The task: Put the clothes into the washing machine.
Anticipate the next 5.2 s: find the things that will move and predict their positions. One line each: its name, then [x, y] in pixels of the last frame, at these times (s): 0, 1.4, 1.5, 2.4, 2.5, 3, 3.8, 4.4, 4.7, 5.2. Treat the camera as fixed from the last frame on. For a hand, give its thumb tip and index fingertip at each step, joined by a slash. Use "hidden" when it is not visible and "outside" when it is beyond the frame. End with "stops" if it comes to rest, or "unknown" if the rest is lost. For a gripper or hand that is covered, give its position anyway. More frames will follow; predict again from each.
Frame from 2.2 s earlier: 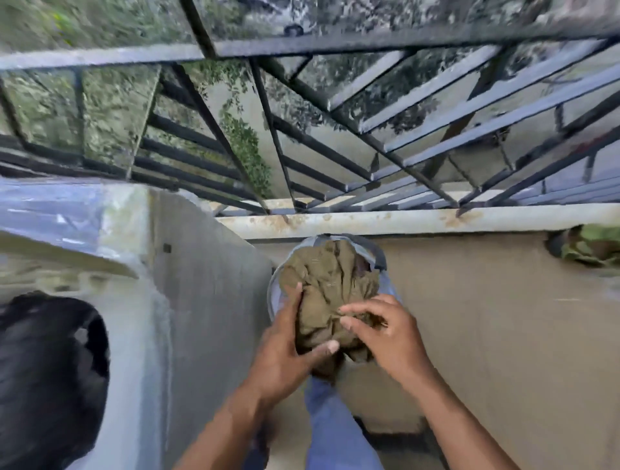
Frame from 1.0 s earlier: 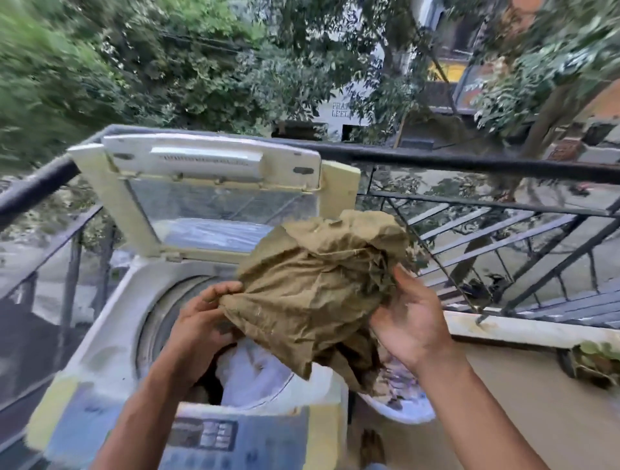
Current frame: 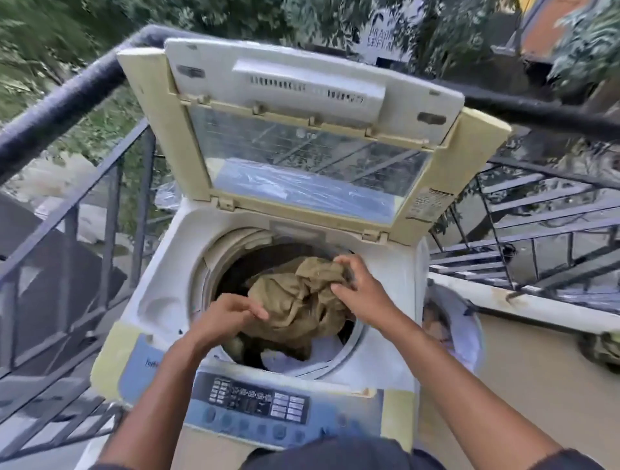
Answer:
olive-brown garment: [295, 305] [316, 329] stops
purple, orange and beige patterned sheet: [436, 328] [436, 328] [436, 328] [426, 317] [437, 309] [506, 275] outside outside [558, 304] outside
left hand: [249, 321]/[265, 324] [465, 323]/[481, 322] [450, 332]/[461, 330] [419, 335]/[422, 336] [425, 333]/[431, 332] [506, 299]/[509, 293] [560, 295]/[555, 281] [606, 253]/[593, 258] [577, 240]/[567, 252] [562, 213]/[552, 228]
right hand: [331, 286]/[332, 267] [477, 358]/[472, 352] [466, 359]/[460, 352] [432, 342]/[433, 341] [442, 337]/[440, 337] [505, 296]/[516, 291] outside outside [571, 295]/[577, 295] outside

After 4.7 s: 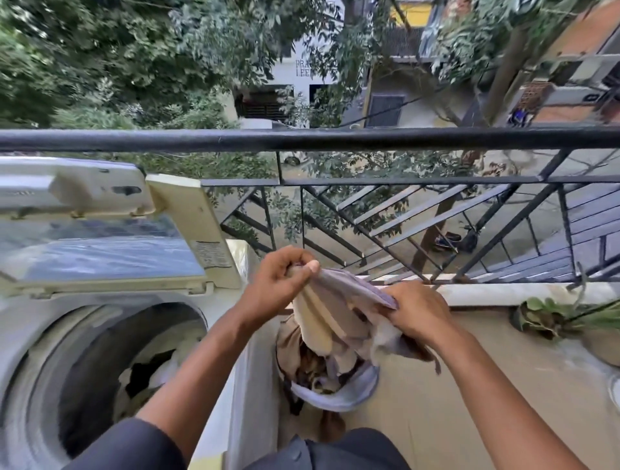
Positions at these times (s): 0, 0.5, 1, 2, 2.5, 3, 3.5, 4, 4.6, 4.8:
purple, orange and beige patterned sheet: [334, 325] [355, 298] [395, 275] [337, 261] [329, 272] [303, 281] [290, 281] [275, 285] [298, 277] [291, 277]
left hand: [319, 264]/[315, 277] [292, 244]/[288, 260] [311, 324]/[315, 325] [349, 119]/[356, 159] [300, 243]/[289, 224] [288, 226]/[299, 225] [272, 225]/[284, 215] [253, 231]/[258, 226] [311, 268]/[311, 246] [276, 251]/[276, 223]
right hand: [372, 306]/[379, 303] [427, 227]/[407, 228] unknown

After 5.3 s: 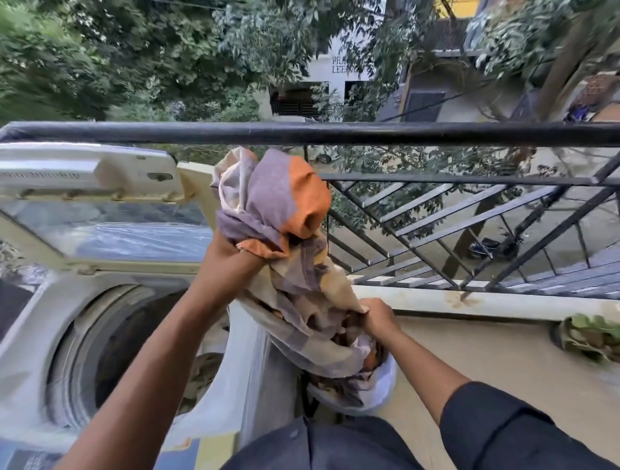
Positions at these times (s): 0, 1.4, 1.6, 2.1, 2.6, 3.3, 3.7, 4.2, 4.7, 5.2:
purple, orange and beige patterned sheet: [295, 271] [302, 281] [313, 285] [324, 278] [295, 256] [332, 266] [317, 286] [306, 265] [332, 290] [318, 290]
left hand: [286, 243]/[279, 208] [288, 246]/[296, 235] [290, 255]/[293, 246] [331, 252]/[320, 219] [281, 208]/[272, 189] [325, 285]/[290, 223] [288, 243]/[288, 224] [273, 230]/[274, 227] [304, 263]/[287, 232] [307, 244]/[290, 217]
right hand: [353, 309]/[355, 319] [351, 303]/[356, 308] [377, 247]/[379, 264] [311, 207]/[318, 221] [339, 315]/[347, 299] [363, 205]/[341, 189] [359, 250]/[339, 218] [355, 321]/[358, 318] [405, 223]/[394, 224] [347, 253]/[340, 199]

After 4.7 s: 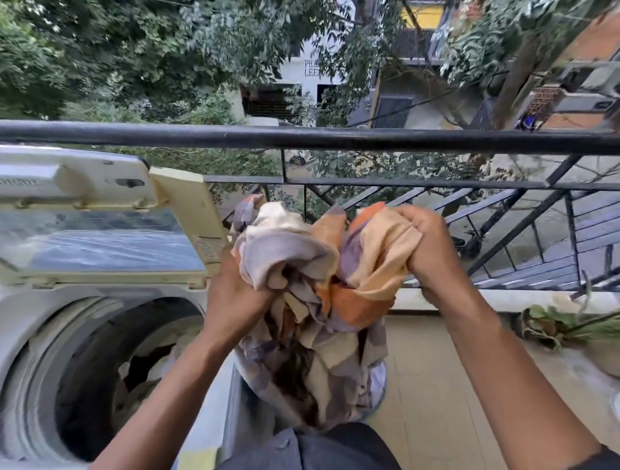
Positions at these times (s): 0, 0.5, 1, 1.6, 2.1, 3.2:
purple, orange and beige patterned sheet: [315, 296] [301, 297] [284, 261] [317, 282] [316, 298] [336, 296]
left hand: [286, 270]/[268, 239] [289, 251]/[271, 223] [260, 228]/[253, 211] [301, 251]/[283, 232] [314, 259]/[278, 236] [273, 226]/[247, 223]
right hand: [384, 227]/[374, 229] [329, 259]/[321, 205] [343, 332]/[339, 323] [354, 249]/[345, 248] [338, 278]/[316, 247] [440, 306]/[443, 314]

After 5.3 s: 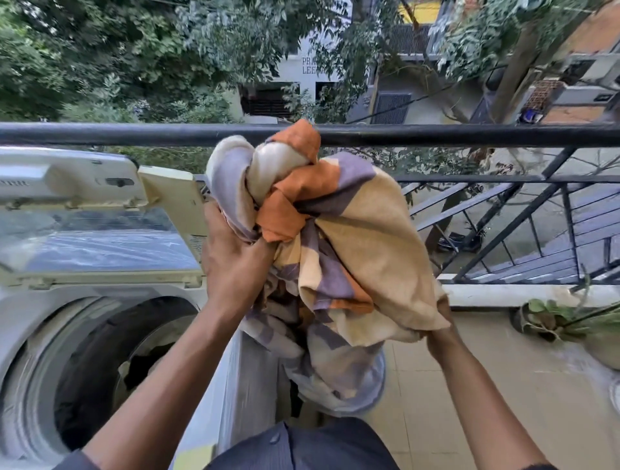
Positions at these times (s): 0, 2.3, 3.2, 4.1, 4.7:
purple, orange and beige patterned sheet: [325, 257] [357, 260] [339, 257] [348, 258] [350, 251]
left hand: [276, 213]/[237, 203] [307, 236]/[291, 236] [301, 209]/[293, 212] [263, 207]/[275, 204] [307, 236]/[274, 237]
right hand: [417, 292]/[409, 286] [396, 239]/[381, 225] [405, 218]/[385, 201] [429, 313]/[426, 302] [401, 255]/[391, 243]

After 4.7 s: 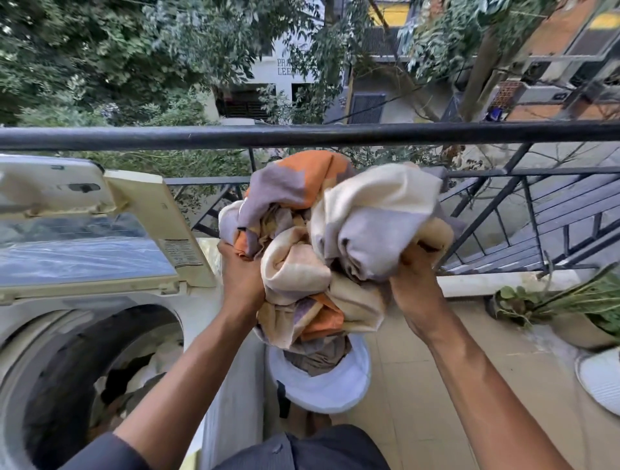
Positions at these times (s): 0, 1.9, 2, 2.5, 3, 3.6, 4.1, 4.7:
purple, orange and beige patterned sheet: [325, 247] [325, 246] [296, 257] [148, 313] outside [58, 388] [116, 382] [126, 386]
left hand: [281, 235]/[249, 237] [240, 270]/[245, 257] unknown

